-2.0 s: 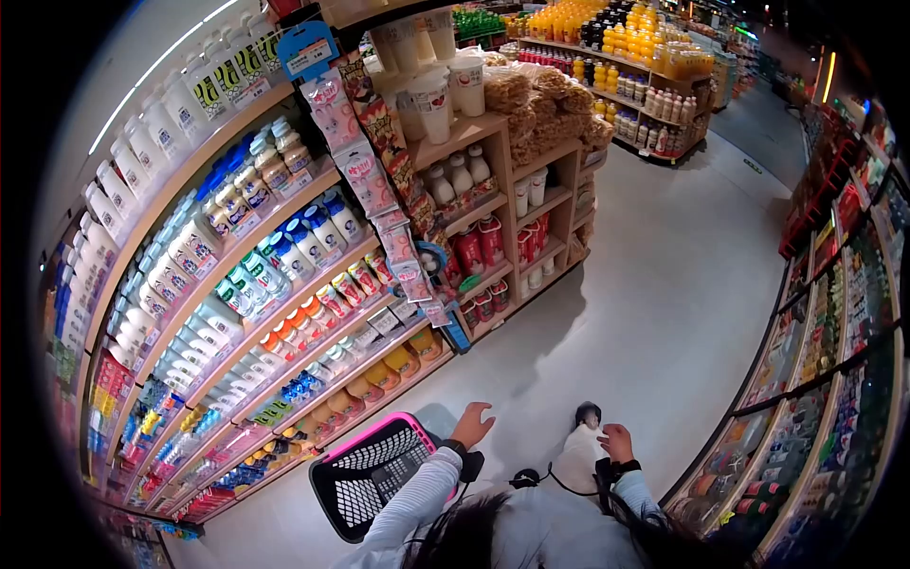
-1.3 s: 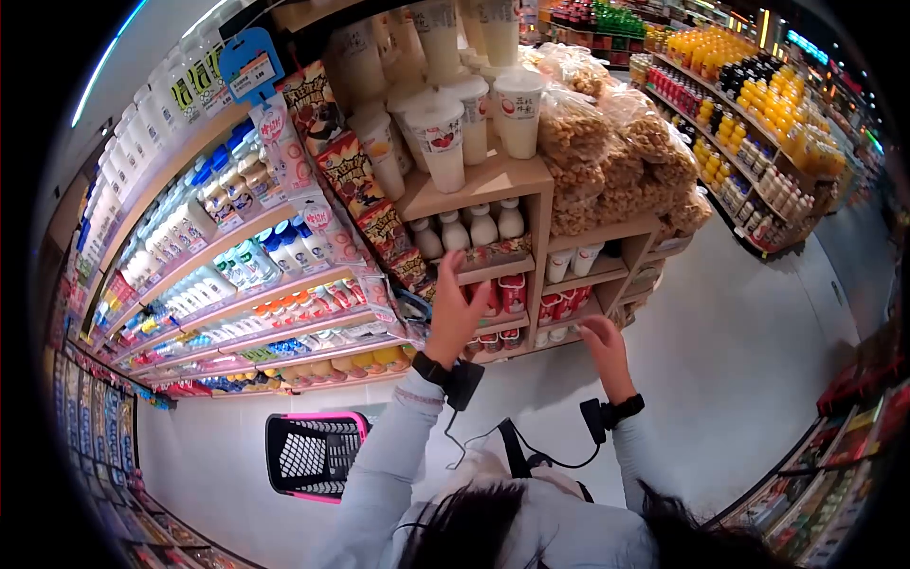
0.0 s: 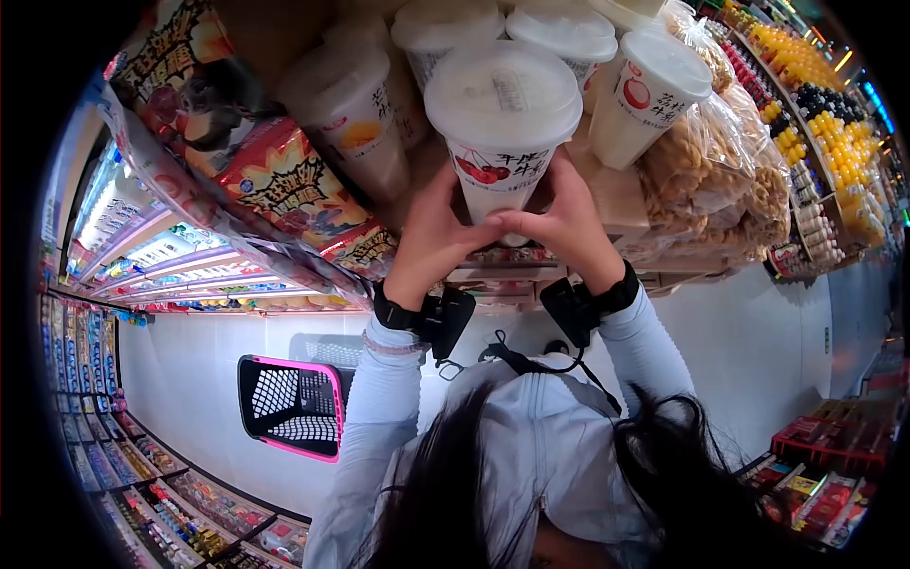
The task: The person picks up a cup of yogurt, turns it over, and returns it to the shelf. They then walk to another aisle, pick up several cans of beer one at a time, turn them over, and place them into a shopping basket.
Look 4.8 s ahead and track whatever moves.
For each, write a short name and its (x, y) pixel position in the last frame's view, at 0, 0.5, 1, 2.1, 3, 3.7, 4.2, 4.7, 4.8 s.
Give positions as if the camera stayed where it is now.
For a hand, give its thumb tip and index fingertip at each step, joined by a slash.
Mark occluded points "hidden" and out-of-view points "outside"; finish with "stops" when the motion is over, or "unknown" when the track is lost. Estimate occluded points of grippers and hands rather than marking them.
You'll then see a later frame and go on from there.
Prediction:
white yogurt cup with cherry label: (500, 139) (505, 146) (626, 191) (612, 232) (462, 121) (462, 122) (491, 115) (485, 124) (491, 126)
left hand: (507, 220)/(480, 158) (504, 233)/(481, 176) (556, 273)/(525, 159) (577, 310)/(501, 181) (482, 207)/(437, 161) (477, 210)/(448, 161) (493, 209)/(477, 158) (506, 211)/(460, 157) (508, 213)/(459, 160)
right hand: (491, 222)/(518, 137) (496, 235)/(518, 148) (581, 279)/(571, 176) (682, 286)/(581, 166) (443, 191)/(476, 107) (445, 192)/(503, 115) (473, 186)/(541, 113) (634, 190)/(660, 161) (625, 209)/(638, 187)

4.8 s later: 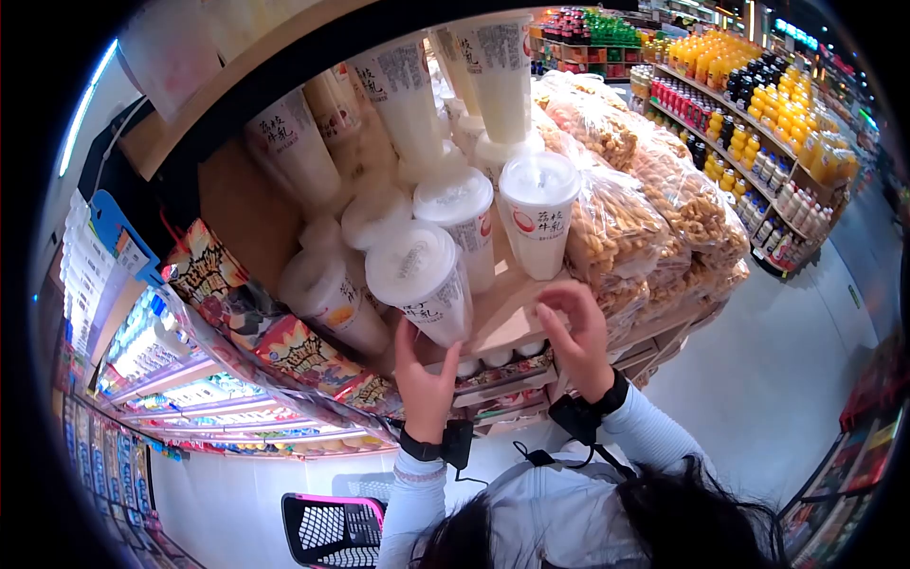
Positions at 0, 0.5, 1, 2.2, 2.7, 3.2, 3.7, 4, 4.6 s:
black shopping basket with pink handle: (334, 533) (334, 533) (334, 533) (334, 533) (334, 533) (328, 534) (339, 522) (368, 516) (347, 524)
left hand: (457, 346)/(412, 316) (477, 461)/(463, 450) outside outside outside outside outside outside outside
right hand: (538, 316)/(545, 294) (504, 398)/(498, 396) (531, 444)/(532, 450) outside outside (341, 568)/(343, 563) (330, 544)/(330, 541) (348, 523)/(353, 521) (321, 526)/(326, 525)

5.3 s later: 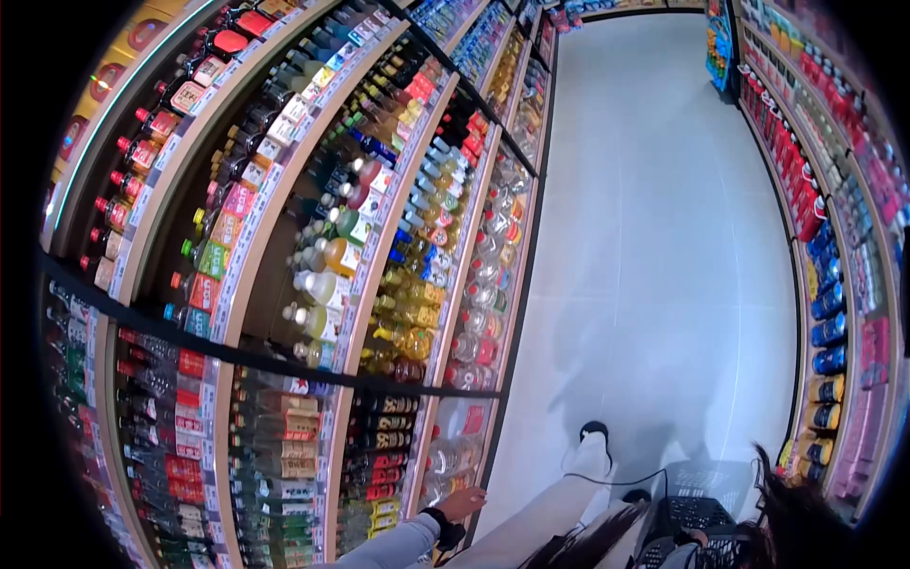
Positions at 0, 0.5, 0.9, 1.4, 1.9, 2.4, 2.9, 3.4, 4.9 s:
black shopping basket with pink handle: (692, 543) (714, 483) (735, 402) (709, 271) (675, 182) (635, 139) (615, 135) (601, 116) (567, 103)
left hand: (486, 503)/(486, 496) (482, 398)/(484, 400) (516, 285)/(516, 286) (494, 208)/(495, 213) (490, 172)/(490, 176) (506, 127)/(507, 132) (500, 132)/(501, 137) (498, 139)/(499, 145) (501, 158)/(502, 162)
right hand: (693, 509)/(693, 513) (702, 436)/(704, 440) (707, 341)/(720, 346) (651, 212)/(673, 221) (613, 168)/(619, 169) (575, 124)/(585, 123) (592, 148)/(606, 146) (571, 129)/(578, 130) (534, 122)/(533, 122)

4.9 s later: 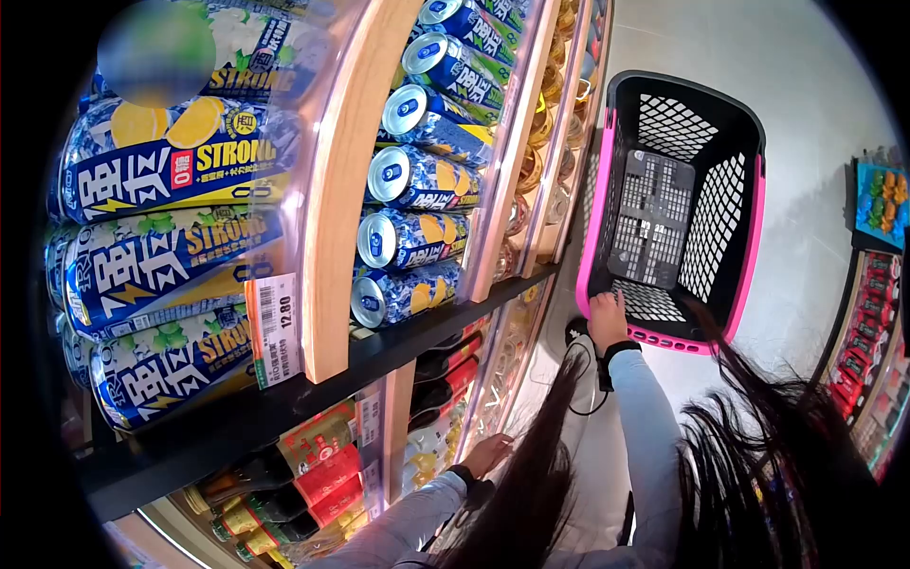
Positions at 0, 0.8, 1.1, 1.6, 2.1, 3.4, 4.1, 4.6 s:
black shopping basket with pink handle: (671, 216) (671, 178) stops
left hand: (511, 450)/(511, 442) (524, 414)/(524, 405) (580, 408)/(572, 396) (656, 442)/(643, 426) (724, 479)/(725, 461) (807, 423)/(793, 392) outside/(439, 492) unknown
right hand: (593, 315)/(591, 306) (710, 377)/(715, 370) (765, 380)/(767, 372) (839, 291)/(830, 290) (606, 438)/(583, 420) unknown

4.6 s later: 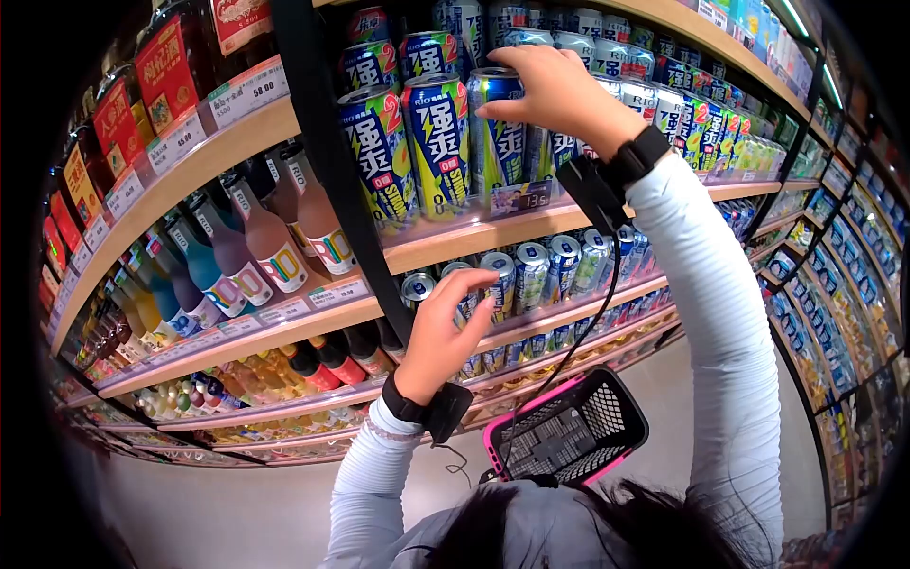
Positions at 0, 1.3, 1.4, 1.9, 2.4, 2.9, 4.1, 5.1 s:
left hand: (487, 303)/(491, 278) (449, 439)/(448, 431) (450, 448)/(448, 442) (504, 411)/(507, 401) (496, 400)/(498, 388) (504, 407)/(507, 388) (530, 450)/(528, 431) (601, 335)/(600, 301)
right hand: (488, 108)/(495, 57) (630, 446)/(626, 446) (635, 468)/(630, 468) (613, 465)/(607, 463) (603, 448)/(597, 447) (607, 462)/(601, 460) (662, 445)/(657, 449) (698, 365)/(693, 363)

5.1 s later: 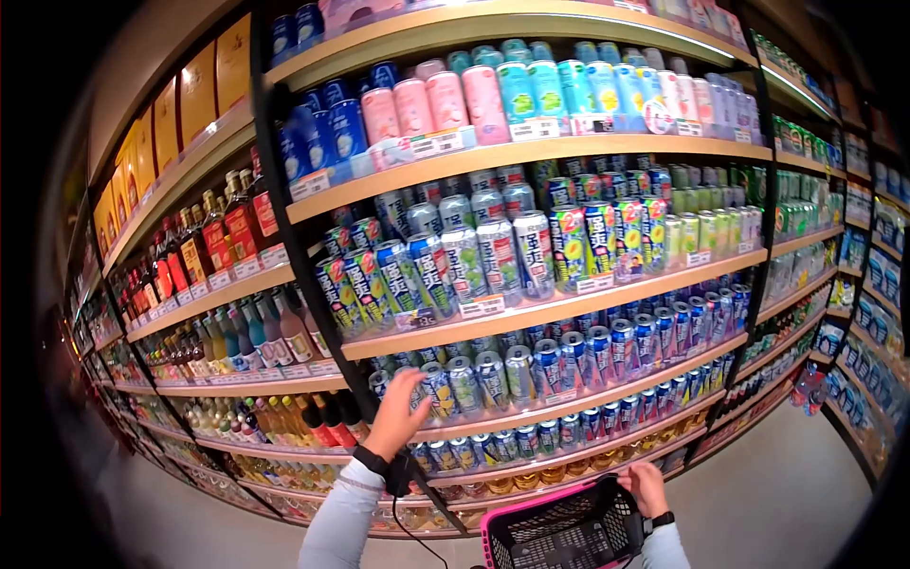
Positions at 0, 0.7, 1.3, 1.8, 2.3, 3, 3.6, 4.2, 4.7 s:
black shopping basket with pink handle: (564, 529) (564, 529) (564, 529) (564, 529) (564, 529) (670, 493) (685, 477) (719, 462) (766, 428)
left hand: (428, 401)/(424, 377) (387, 334)/(382, 308) (466, 408)/(469, 395) (532, 436)/(536, 422) (565, 489)/(567, 475) (625, 470)/(630, 460) (660, 450)/(660, 445) (714, 472)/(708, 466) (738, 451)/(735, 447)
right hand: (635, 467)/(631, 466) (565, 361)/(559, 360) (670, 508)/(663, 507) (687, 536)/(681, 533) (724, 530)/(716, 528) (740, 511)/(734, 509) (745, 465)/(739, 466) (797, 452)/(791, 454) (812, 458)/(806, 460)

